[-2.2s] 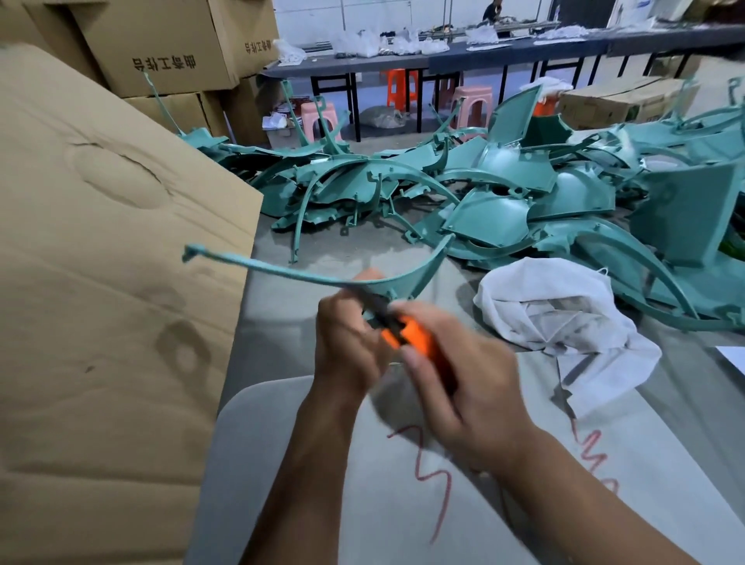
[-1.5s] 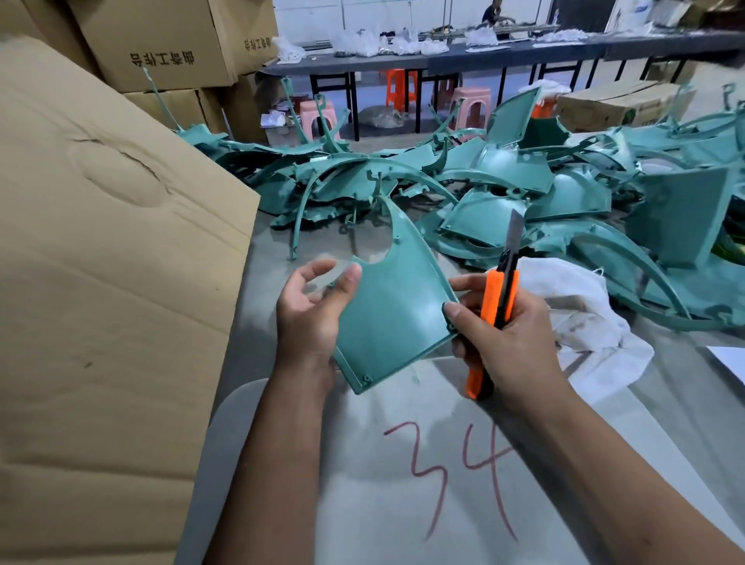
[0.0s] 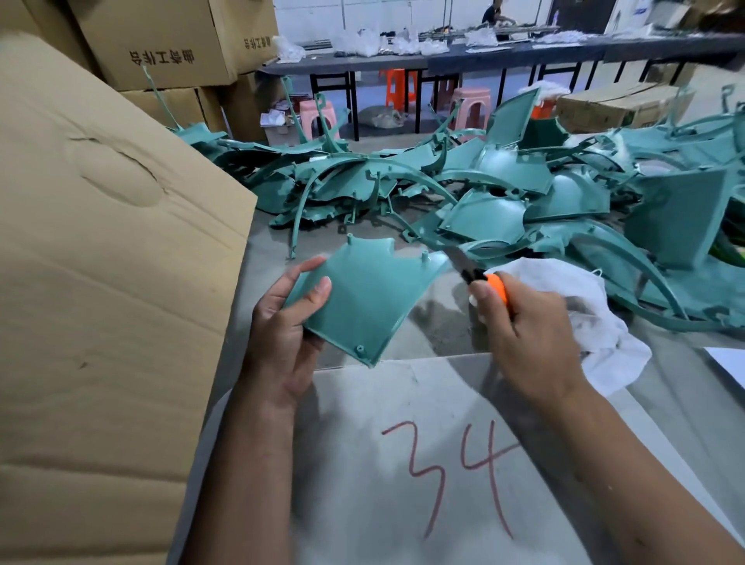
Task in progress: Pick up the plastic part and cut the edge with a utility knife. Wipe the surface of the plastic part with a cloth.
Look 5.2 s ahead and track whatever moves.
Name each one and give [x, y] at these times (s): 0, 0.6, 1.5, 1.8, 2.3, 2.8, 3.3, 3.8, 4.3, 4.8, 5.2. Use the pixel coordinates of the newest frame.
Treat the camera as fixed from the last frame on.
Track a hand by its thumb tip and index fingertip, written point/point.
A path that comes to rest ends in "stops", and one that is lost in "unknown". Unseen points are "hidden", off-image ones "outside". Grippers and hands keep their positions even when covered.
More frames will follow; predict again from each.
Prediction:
teal plastic part with curved arm: [363, 297] [350, 289] [310, 292] [325, 271] [376, 264] [405, 273] [343, 269] [417, 289] [445, 293] [445, 283] [437, 290]
orange and black utility knife: [495, 289] [503, 281] [488, 310] [494, 374] stops
white cloth: [582, 317] [582, 317] [582, 317] [544, 302] [474, 253] [503, 310] [599, 289] [507, 330] [502, 326] [547, 281] [525, 290]
left hand: [332, 285]/[326, 262] [322, 309]/[314, 289] [294, 307]/[295, 282] [295, 271]/[282, 256] [329, 275]/[364, 250] [400, 284]/[397, 262] [327, 271]/[336, 259] [376, 283]/[386, 294] [448, 302]/[436, 287] [418, 296]/[412, 319] [413, 293]/[411, 290]
right hand: [479, 279]/[491, 318] [489, 282]/[498, 285] [466, 301]/[471, 301] [526, 308]/[559, 273] [441, 298]/[457, 254] [505, 266]/[505, 277] [497, 277]/[511, 268] [466, 284]/[467, 279] [504, 268]/[497, 277] [577, 250]/[577, 261] [488, 271]/[485, 284]

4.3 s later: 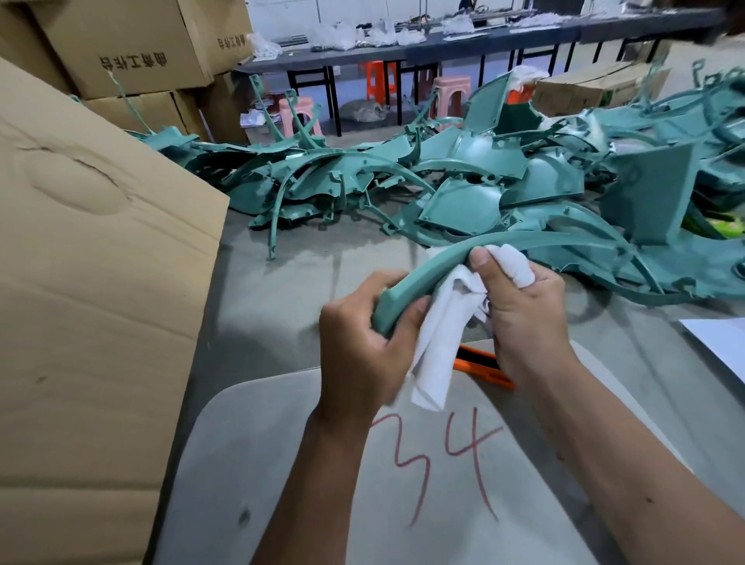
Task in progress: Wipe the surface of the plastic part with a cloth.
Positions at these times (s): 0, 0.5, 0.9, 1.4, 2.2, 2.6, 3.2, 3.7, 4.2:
teal plastic part with curved arm: [419, 283] [418, 274] [411, 281] [405, 288] [354, 261] [387, 307] [367, 284] [348, 280] [372, 276]
white cloth: [456, 312] [513, 265] [471, 277] [487, 258] [401, 301] [444, 315] [442, 282] [426, 294] [416, 326]
left hand: [422, 292]/[410, 278] [392, 289]/[387, 311] [387, 286]/[386, 283] [376, 280]/[378, 268] [323, 272]/[321, 264] [372, 281]/[371, 279] [334, 267]/[329, 255] [304, 275]/[308, 268] [321, 287]/[336, 278]
right hand: [477, 255]/[471, 264] [550, 232]/[551, 243] [461, 258]/[460, 272] [491, 244]/[469, 250] [414, 281]/[401, 306] [442, 270]/[446, 295] [439, 264]/[422, 281] [428, 279]/[408, 293] [424, 297]/[403, 293]

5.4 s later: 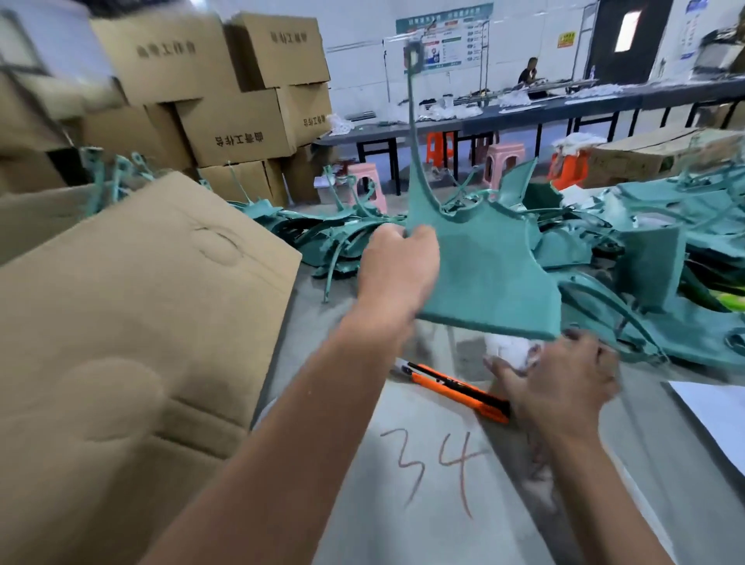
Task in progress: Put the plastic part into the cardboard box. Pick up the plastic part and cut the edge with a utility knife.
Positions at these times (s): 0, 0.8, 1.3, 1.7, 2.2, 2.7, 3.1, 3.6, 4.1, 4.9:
teal plastic part with curved arm: [480, 266] outside hidden hidden hidden hidden hidden hidden hidden hidden
teal plastic part with curved arm: hidden hidden hidden hidden [449, 276] [378, 264] [361, 342] [329, 325] [337, 326] [364, 333]
orange and black utility knife: [454, 390] [454, 390] [454, 390] [454, 390] [454, 390] [454, 390] [454, 390] [425, 333] [387, 354] [417, 338]
white cloth: [514, 352] [487, 342] [465, 335] stops
left hand: [424, 230]/[429, 246] outside outside [351, 211]/[344, 211] [424, 309]/[428, 304] [359, 285]/[374, 281] [340, 347]/[349, 328] [323, 340]/[321, 321] [323, 338]/[328, 329] [352, 335]/[361, 341]
right hand: [492, 360]/[542, 342] outside outside [356, 249]/[354, 256] [477, 287]/[476, 283] [445, 258]/[452, 279] [440, 323]/[454, 303] [418, 345]/[444, 340] [387, 359]/[400, 359] [418, 336]/[434, 352]

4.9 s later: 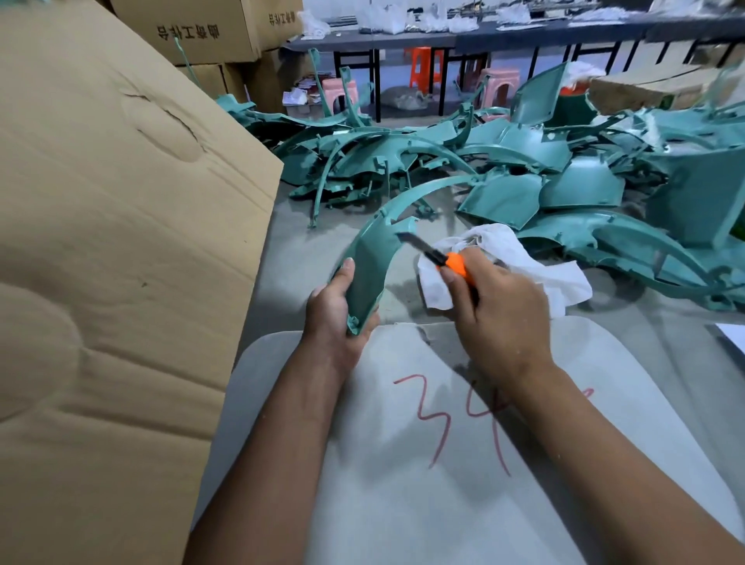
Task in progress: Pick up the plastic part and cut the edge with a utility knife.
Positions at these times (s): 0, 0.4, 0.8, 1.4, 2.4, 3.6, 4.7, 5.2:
teal plastic part with curved arm: [370, 262] [369, 264] [364, 264] [386, 261] [412, 261] [433, 303] [411, 298] [400, 296]
orange and black utility knife: [456, 266] [448, 269] [441, 276] [462, 265] [484, 265] [474, 269] [466, 274] [480, 258]
left hand: [355, 264]/[366, 271] [354, 267]/[364, 272] [343, 263]/[344, 271] [371, 261]/[379, 279] [384, 261]/[400, 280] [459, 315]/[449, 284] [401, 285]/[404, 284] [393, 283]/[393, 281]
right hand: [447, 266]/[465, 286] [441, 270]/[459, 287] [435, 277]/[456, 294] [459, 260]/[471, 291] [480, 263]/[487, 283] [464, 266]/[486, 290] [458, 271]/[472, 288] [474, 262]/[478, 257]

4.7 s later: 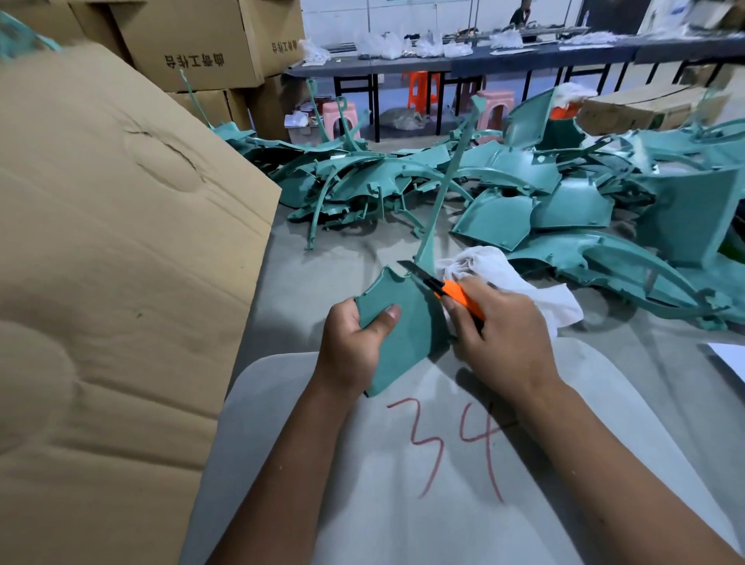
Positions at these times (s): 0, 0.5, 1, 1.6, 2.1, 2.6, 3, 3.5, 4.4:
teal plastic part with curved arm: [404, 320] [393, 319] [392, 369] [376, 354] [378, 311] [392, 298] [401, 286] [410, 308] [422, 286]
orange and black utility knife: [458, 297] [471, 281] [522, 264] [462, 298] [453, 285] [433, 294] [451, 285] [448, 289] [501, 285]
left hand: [395, 307]/[398, 307] [386, 306]/[386, 304] [385, 354]/[400, 346] [365, 342]/[382, 336] [366, 305]/[375, 294] [379, 289]/[380, 298] [383, 289]/[386, 309] [397, 299]/[390, 321] [384, 282]/[378, 276]
right hand: [450, 294]/[464, 310] [466, 285]/[469, 280] [518, 262]/[528, 278] [450, 301]/[465, 308] [446, 288]/[448, 297] [426, 296]/[436, 318] [448, 287]/[451, 309] [446, 290]/[451, 309] [462, 289]/[465, 268]

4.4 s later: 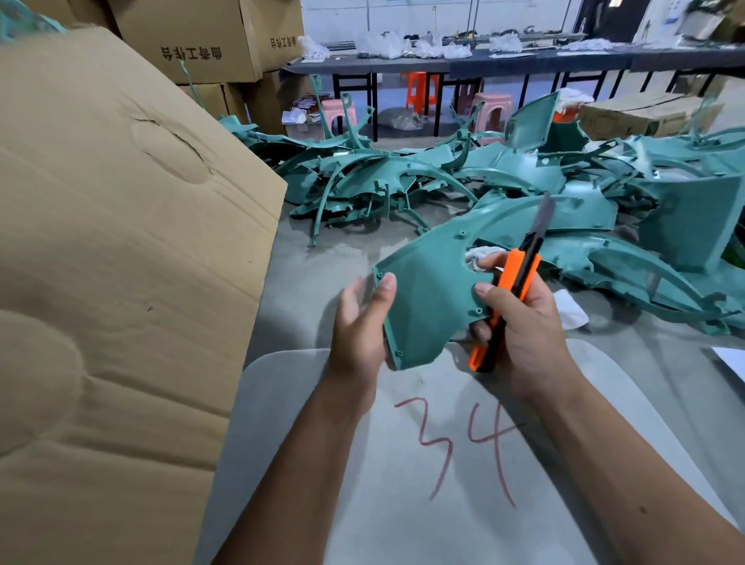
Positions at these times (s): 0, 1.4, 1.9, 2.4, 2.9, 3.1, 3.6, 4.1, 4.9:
teal plastic part with curved arm: [431, 285] [372, 273] [367, 277] [363, 276] [360, 268] [379, 263] [409, 287] [385, 297] [363, 303]
orange and black utility knife: [512, 285] [453, 293] [426, 318] [430, 326] [435, 319] [486, 279] [480, 279] [505, 270] [497, 270]
left hand: [393, 280]/[385, 275] [361, 290]/[374, 289] [359, 286]/[366, 279] [349, 286]/[343, 276] [341, 278]/[328, 263] [370, 283]/[357, 272] [392, 298]/[401, 283] [355, 309]/[368, 307] [324, 314]/[316, 313]
right hand: [472, 289]/[475, 268] [442, 292]/[461, 312] [414, 319]/[434, 332] [416, 326]/[442, 338] [422, 315]/[446, 336] [481, 282]/[481, 282] [476, 279]/[474, 287] [503, 271]/[502, 283] [493, 272]/[494, 284]

